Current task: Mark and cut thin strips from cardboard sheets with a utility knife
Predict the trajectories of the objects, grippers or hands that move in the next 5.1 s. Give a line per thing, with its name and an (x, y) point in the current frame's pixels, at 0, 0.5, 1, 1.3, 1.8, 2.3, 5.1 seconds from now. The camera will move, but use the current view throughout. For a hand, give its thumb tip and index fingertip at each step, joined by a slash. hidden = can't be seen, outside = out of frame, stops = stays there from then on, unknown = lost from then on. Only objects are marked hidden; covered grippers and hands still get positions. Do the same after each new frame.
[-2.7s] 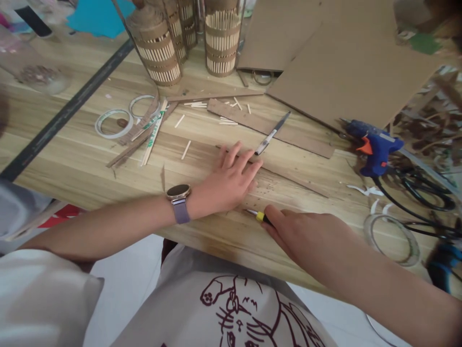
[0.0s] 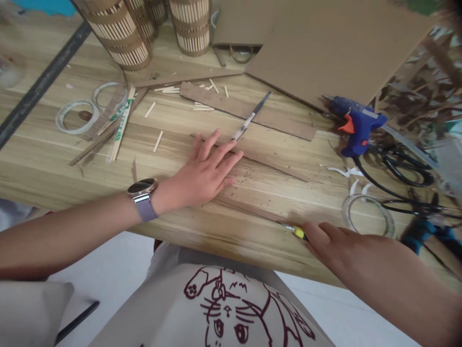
black and yellow utility knife: (302, 235) (311, 238) (324, 238) (333, 248) (300, 212) (259, 187) (294, 211)
narrow cardboard strip: (238, 206) (238, 206) (250, 207) (258, 202) (249, 193) (237, 183) (245, 191)
left hand: (232, 181)/(244, 156) (232, 180)/(244, 156) (237, 208)/(231, 204) (239, 203)/(240, 204) (226, 189)/(234, 178) (227, 169)/(225, 177) (248, 163)/(255, 136)
right hand: (346, 248)/(304, 231) (359, 252)/(310, 234) (318, 245)/(326, 245) (319, 248)/(316, 245) (290, 213)/(296, 218) (256, 191)/(261, 195) (324, 219)/(306, 219)

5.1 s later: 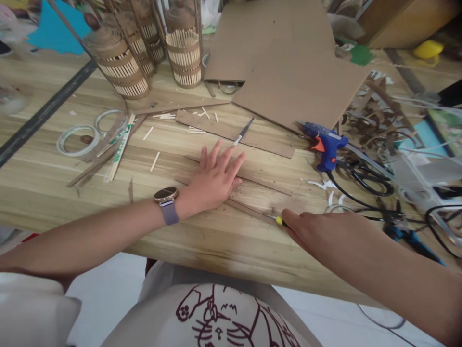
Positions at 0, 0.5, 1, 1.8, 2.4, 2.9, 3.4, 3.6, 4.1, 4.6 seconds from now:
black and yellow utility knife: (282, 223) (302, 234) (306, 229) (314, 220) stops
narrow cardboard strip: (237, 205) (237, 205) (237, 205) (240, 215) (234, 214) (233, 228) (242, 231) (246, 232) (243, 242) (245, 251)
left hand: (238, 179)/(243, 156) (236, 178)/(242, 156) (237, 177)/(242, 159) (227, 209)/(225, 217) (214, 209)/(217, 213) (195, 211)/(202, 213) (184, 208)/(176, 185) (207, 218)/(205, 197) (244, 241)/(234, 228) (246, 251)/(234, 231)
right hand: (308, 229)/(293, 230) (338, 243)/(317, 244) unknown

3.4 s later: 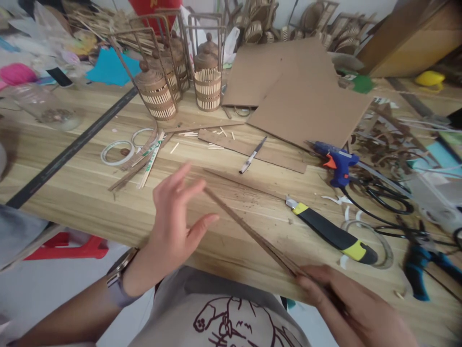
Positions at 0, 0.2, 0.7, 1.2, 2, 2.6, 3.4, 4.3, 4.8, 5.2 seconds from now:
black and yellow utility knife: (331, 232) (331, 232) (331, 232) (331, 232) (331, 232) (316, 221) (287, 247) (283, 232) stops
narrow cardboard strip: (260, 241) (264, 242) (264, 251) (266, 259) (269, 257) (253, 250) (250, 235) (241, 238) (242, 234) (238, 232)
narrow cardboard strip offcut: hidden hidden hidden hidden (298, 298) (272, 277) (235, 281) (227, 270) (232, 280) hidden
left hand: (212, 212)/(209, 191) (233, 222)/(228, 205) (268, 245)/(255, 235) (271, 254)/(255, 238) (267, 230)/(258, 229) (252, 206)/(247, 213) (253, 199)/(253, 204) (252, 194)/(255, 200) (254, 203)/(253, 214) (257, 207)/(247, 225)

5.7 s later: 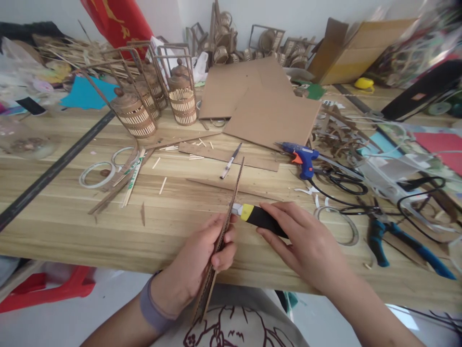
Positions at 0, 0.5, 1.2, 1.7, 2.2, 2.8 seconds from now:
black and yellow utility knife: (263, 220) (268, 217) (271, 217) (282, 210) (310, 228) (310, 228)
narrow cardboard strip: (221, 239) (217, 246) (211, 249) (203, 247) (218, 238) (210, 231)
narrow cardboard strip offcut: hidden hidden hidden hidden (232, 233) (271, 248)
left hand: (236, 217)/(235, 225) (233, 223)/(236, 234) (230, 228)/(226, 245) (223, 216)/(213, 238) (239, 223)/(231, 226) (220, 206)/(221, 217)
right hand: (262, 228)/(259, 207) (267, 225)/(263, 206) (269, 222)/(261, 204) (278, 213)/(276, 199) (246, 210)/(244, 213) (306, 199)/(306, 214)

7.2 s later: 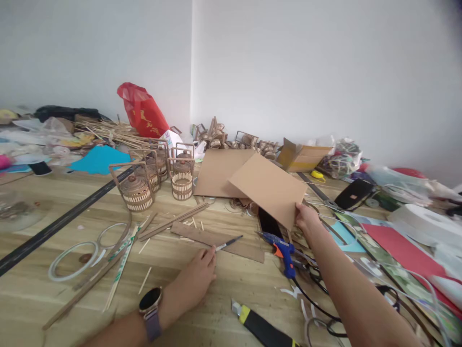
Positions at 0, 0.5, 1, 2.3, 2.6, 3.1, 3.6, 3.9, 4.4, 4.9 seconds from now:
black and yellow utility knife: (266, 330) (266, 330) (266, 330) (253, 317) (260, 311) (264, 288) (269, 263) stops
wide cardboard strip: (217, 242) (217, 242) (217, 242) (223, 309) (234, 303) (245, 281) (257, 259) (225, 284) (209, 306) (212, 302)
pen: (225, 245) (225, 236) (221, 249) (260, 334) (270, 338) (278, 302) (286, 269) (260, 294) (256, 312) (260, 309)
rectangular cardboard sheet: (269, 188) (259, 203) (210, 203) (175, 198) (185, 209) (199, 241) (219, 294) (217, 284) stops
left hand: (214, 274)/(216, 259) (211, 260)/(217, 248) (154, 239)/(156, 223) (111, 266)/(112, 238) (122, 275)/(124, 246) (149, 301)/(146, 269) (169, 323)/(168, 308) (149, 314)/(144, 289) outside/(153, 330) (157, 344)/(161, 326)
right hand: (292, 194)/(289, 196) (285, 209)/(280, 211) (265, 225)/(257, 229) (260, 333)/(260, 336) (267, 336)/(265, 332) (271, 263)/(272, 263) (272, 274)/(275, 277) (242, 298)/(237, 295) (239, 317)/(233, 294) (244, 315)/(235, 295)

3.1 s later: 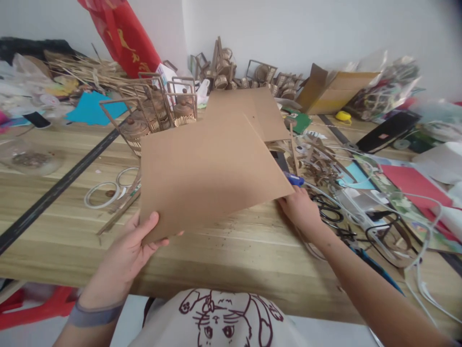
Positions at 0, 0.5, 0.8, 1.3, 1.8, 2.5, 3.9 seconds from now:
black and yellow utility knife: (272, 212) (281, 193) stops
wide cardboard strip: (253, 209) (266, 191) (234, 210) (221, 225) (223, 223) (234, 234) (230, 216)
pen: (282, 222) (294, 198) (266, 217) (260, 229) (263, 228) (248, 210) (238, 187)
rectangular cardboard sheet: (209, 173) (229, 217) (228, 210) stops
left hand: (169, 216)/(163, 198) (190, 233)/(188, 226) (173, 228)/(167, 215) (174, 259)/(179, 239) (183, 245)/(184, 236) (199, 247)/(209, 228) (193, 220)/(204, 218)
right hand: (278, 197)/(279, 197) (280, 202)/(281, 205) (250, 219)/(245, 219) (247, 232)/(242, 218) (251, 231)/(243, 219) (245, 212)/(239, 201) (263, 223)/(256, 210)

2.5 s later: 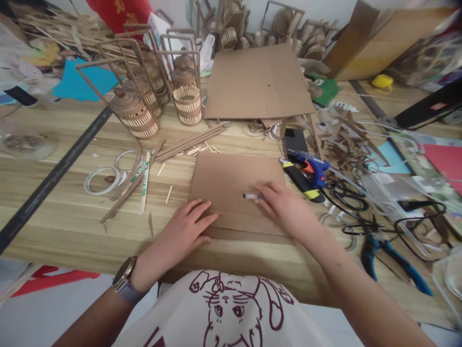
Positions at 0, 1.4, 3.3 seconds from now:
wide cardboard strip: (244, 223) (239, 205) (242, 207)
pen: (260, 198) (248, 171) (248, 171)
left hand: (206, 234)/(216, 216) (199, 208)/(211, 205) (211, 215)/(215, 206)
right hand: (257, 200)/(250, 188) (276, 211)/(269, 197) (277, 216)/(275, 197)

